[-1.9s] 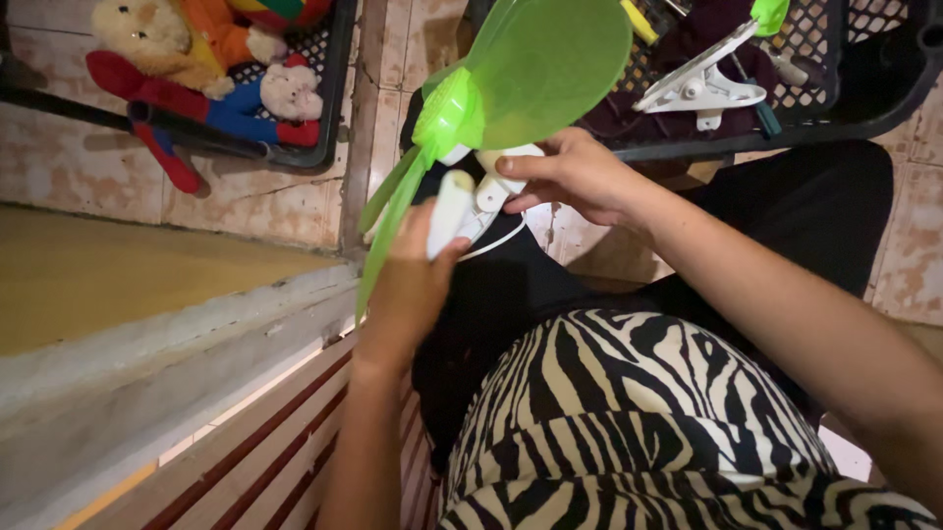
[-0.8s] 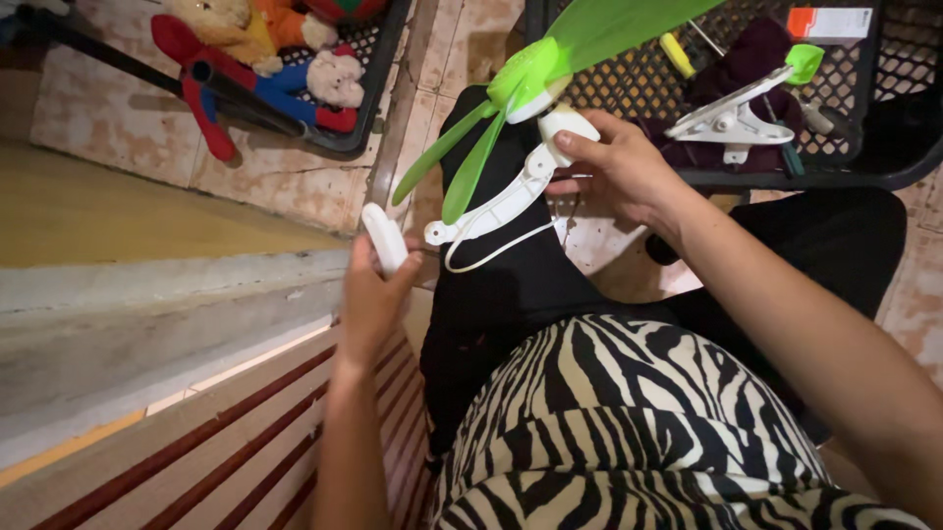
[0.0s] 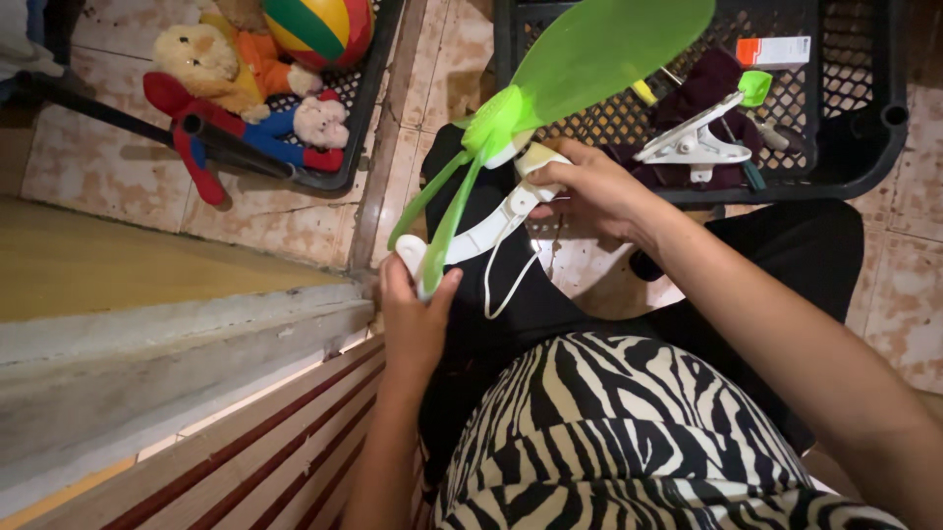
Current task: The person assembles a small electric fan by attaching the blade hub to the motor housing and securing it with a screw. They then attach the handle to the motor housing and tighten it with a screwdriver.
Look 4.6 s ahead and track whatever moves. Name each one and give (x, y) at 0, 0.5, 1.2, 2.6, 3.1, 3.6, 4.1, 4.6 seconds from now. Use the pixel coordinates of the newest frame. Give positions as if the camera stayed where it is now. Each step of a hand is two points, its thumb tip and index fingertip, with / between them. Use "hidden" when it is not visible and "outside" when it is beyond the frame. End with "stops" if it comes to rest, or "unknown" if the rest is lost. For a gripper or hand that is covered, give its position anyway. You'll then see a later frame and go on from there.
small fan with green blades: (501, 135) (503, 130) (573, 64) outside (776, 39) (673, 104) (655, 118) (641, 124)
white curved handle cover: (415, 262) (430, 253) (435, 230) outside (372, 199) (418, 220) (609, 406) (593, 243)
left hand: (456, 273)/(419, 250) (458, 259)/(428, 240) (466, 233)/(429, 197) (429, 12)/outside (379, 220)/(362, 188) (441, 235)/(423, 202) (550, 450)/(580, 372) (605, 266)/(608, 205)
right hand: (530, 180)/(523, 158) (527, 179)/(526, 153) (596, 127)/(596, 99) (850, 32)/(819, 14) (784, 118)/(746, 103) (695, 170)/(686, 141) (681, 165)/(669, 145) (669, 180)/(651, 166)

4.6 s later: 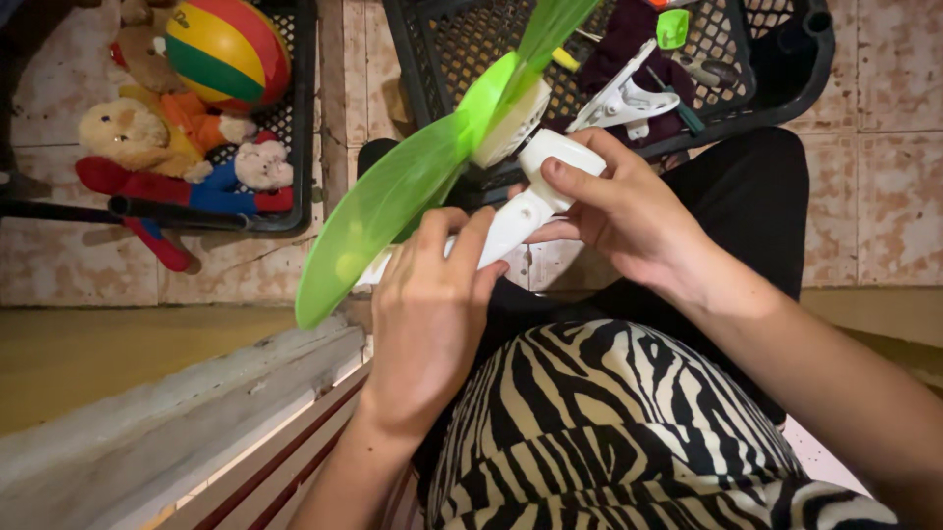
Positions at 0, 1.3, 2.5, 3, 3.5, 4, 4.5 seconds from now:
small fan with green blades: (505, 113) (476, 136) (483, 137) (482, 143) (501, 125) (513, 122) (514, 115)
white curved handle cover: (483, 247) (477, 256) (483, 245) (475, 266) (490, 249) (502, 253) (512, 246)
left hand: (503, 266)/(487, 206) (482, 271)/(473, 225) (499, 233)/(480, 221) (505, 225)/(519, 230) (523, 205)/(540, 188) (530, 206)/(532, 158) (540, 198)/(533, 150)
right hand: (553, 162)/(541, 149) (518, 186)/(519, 169) (519, 186)/(519, 165) (520, 178)/(516, 166) (540, 166)/(536, 152) (558, 157)/(546, 144) (663, 109)/(648, 101)

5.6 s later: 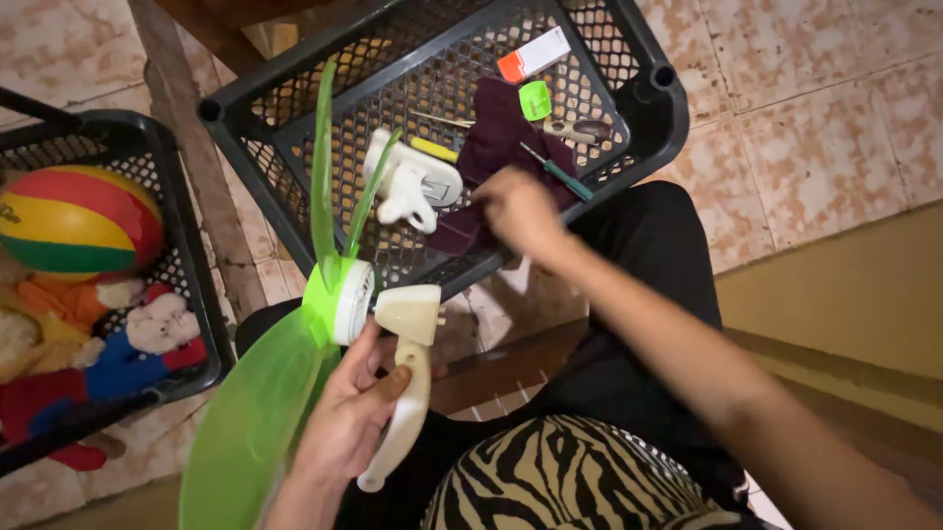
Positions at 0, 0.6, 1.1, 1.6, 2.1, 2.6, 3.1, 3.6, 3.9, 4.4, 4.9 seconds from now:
small fan with green blades: (345, 300) (348, 299) (350, 297) (346, 299) (351, 301) (348, 301) (341, 297) (347, 283) (355, 278) (368, 278) (359, 282)
white curved handle cover: (404, 420) (408, 416) (411, 413) (409, 416) (412, 417) (411, 419) (411, 416) (411, 407) (415, 404) stops
small metal screw: hidden hidden hidden hidden hidden (512, 212) (490, 292) (399, 368) (401, 367) (405, 366) (409, 365)
left hand: (409, 371)/(403, 308) (410, 369)/(401, 305) (411, 367)/(398, 304) (409, 367)/(396, 307) (415, 368)/(388, 311) (413, 369)/(394, 310) (411, 368)/(388, 299) (407, 351)/(384, 297) (414, 354)/(388, 297) (424, 355)/(400, 297) (419, 356)/(393, 300)
right hand: (496, 206)/(482, 197) (543, 169)/(508, 149) (542, 202)/(530, 192) (518, 182)/(514, 175) (518, 188)/(517, 176) (521, 230)/(515, 203) (496, 302)/(482, 283) (421, 371)/(401, 357) (435, 378)/(392, 364) (436, 375)/(422, 358) (435, 369)/(414, 347)

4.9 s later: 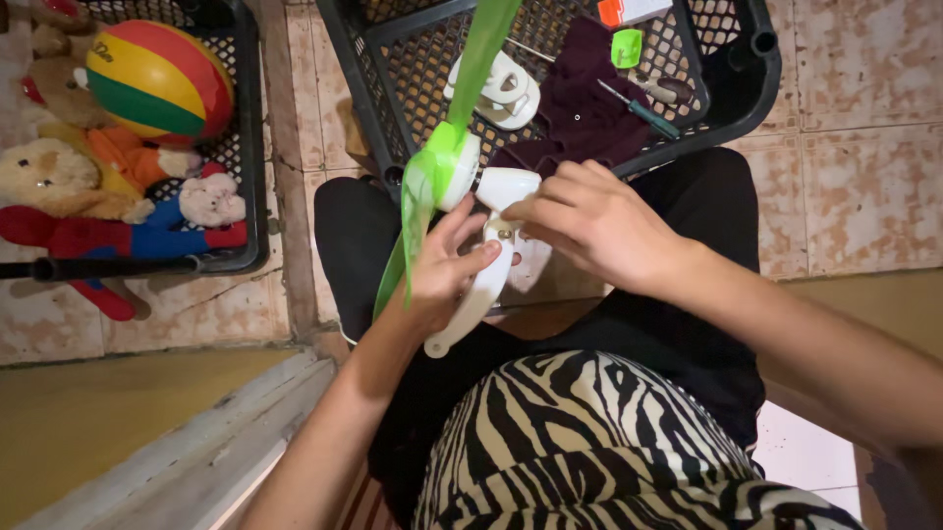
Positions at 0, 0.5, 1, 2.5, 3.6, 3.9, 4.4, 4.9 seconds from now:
small fan with green blades: (451, 166) (447, 163) (449, 162) (457, 164) (479, 162) stops
white curved handle cover: (479, 296) (476, 293) (480, 293) (484, 293) (512, 271) (510, 276) (509, 279) (515, 271)
small metal screw: (504, 234) (496, 241) hidden (506, 233) (525, 230) (525, 228) (520, 237) (518, 236)
left hand: (495, 246)/(471, 198) (490, 246)/(468, 194) (491, 246)/(470, 192) (500, 246)/(480, 202) (521, 242)/(520, 230) (523, 235)/(522, 222) (534, 246)/(514, 219) (522, 248)/(510, 206)
right hand: (527, 244)/(514, 218) (498, 254)/(508, 237) (520, 259)/(498, 233) (519, 224)/(508, 194) (530, 226)/(516, 196) stops

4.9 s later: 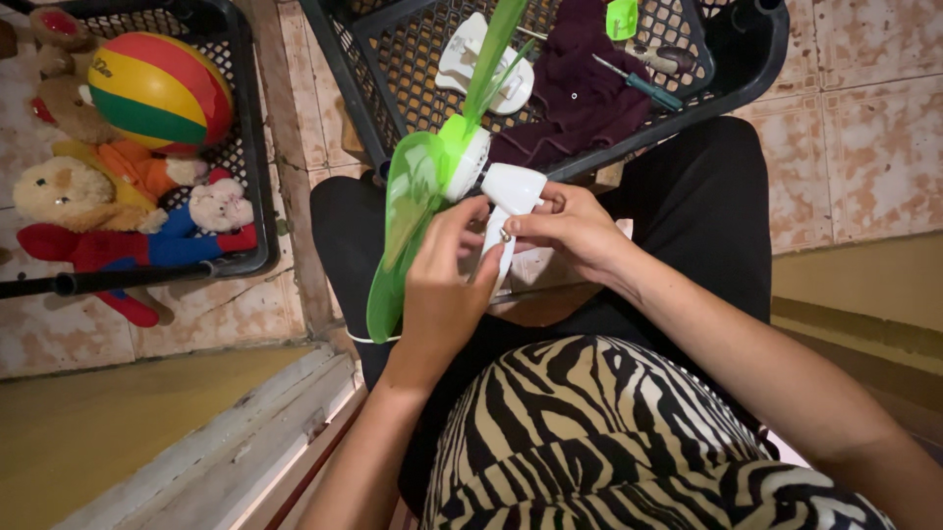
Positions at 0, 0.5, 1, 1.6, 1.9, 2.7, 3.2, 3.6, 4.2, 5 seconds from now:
small fan with green blades: (463, 159) (463, 159) (463, 159) (465, 159) (463, 161) (465, 166) (472, 163) (477, 163) (502, 165) (505, 158)
white curved handle cover: (500, 268) (493, 266) (494, 268) (479, 293) (475, 292) (480, 299) (481, 297) (486, 299) stops
small metal screw: (505, 231) (502, 229) (502, 228) (503, 228) (501, 230) (501, 238) (501, 237) (500, 236) (503, 233) (542, 221)
left hand: (501, 246)/(485, 205) (507, 247)/(489, 209) (513, 243)/(504, 221) (497, 245)/(490, 214) (491, 246)/(497, 218) (496, 247)/(504, 229) (493, 243)/(499, 220) stops
right hand: (517, 225)/(504, 192) (515, 224)/(504, 192) (517, 220)/(504, 190) (516, 226)/(505, 191) (513, 229)/(502, 194) (533, 237)/(495, 205) (506, 260)/(493, 241) (517, 246)/(507, 230) (515, 216)/(530, 221) (549, 230)/(552, 216)

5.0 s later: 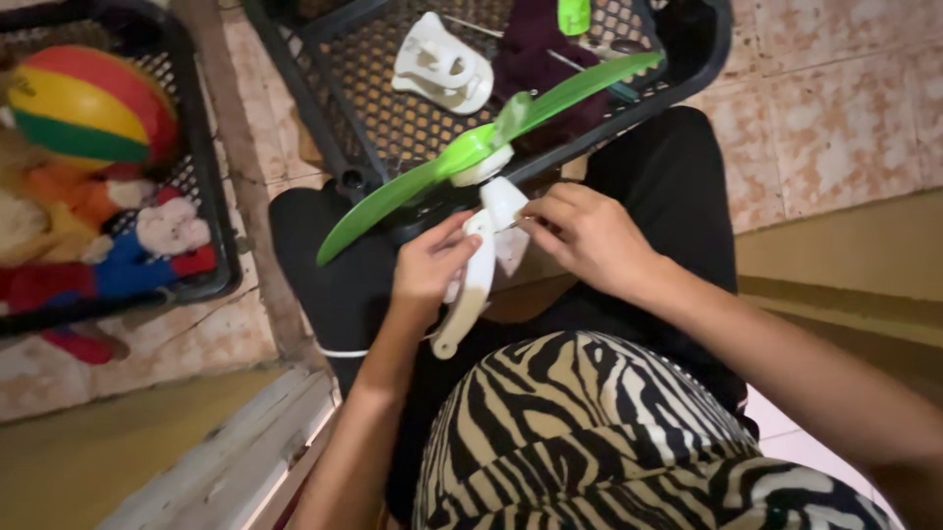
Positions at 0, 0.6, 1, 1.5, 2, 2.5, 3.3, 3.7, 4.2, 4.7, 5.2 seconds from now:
small fan with green blades: (476, 158) (482, 163) (484, 163) (483, 165) (484, 169) (484, 168) (496, 173) (489, 168) (487, 166) stops
small metal screw: (519, 219) (514, 211) (515, 215) (504, 226) (507, 228) hidden hidden (496, 235) (492, 232) stops
left hand: (475, 241)/(472, 217) (485, 243)/(481, 216) (484, 243)/(482, 216) (484, 246)/(480, 219) (490, 248)/(481, 221) (490, 247)/(478, 222) (498, 253)/(488, 221) (495, 249)/(481, 218) (490, 246)/(474, 218) stops
right hand: (527, 228)/(528, 214) (528, 215)/(524, 205) (529, 220)/(526, 209) (513, 233)/(513, 217) (516, 235)/(516, 218) (511, 244)/(513, 233) (490, 229)/(490, 233) (517, 250)/(512, 234) (511, 238)/(530, 225) (492, 231)/(509, 188) (505, 234)/(507, 189)

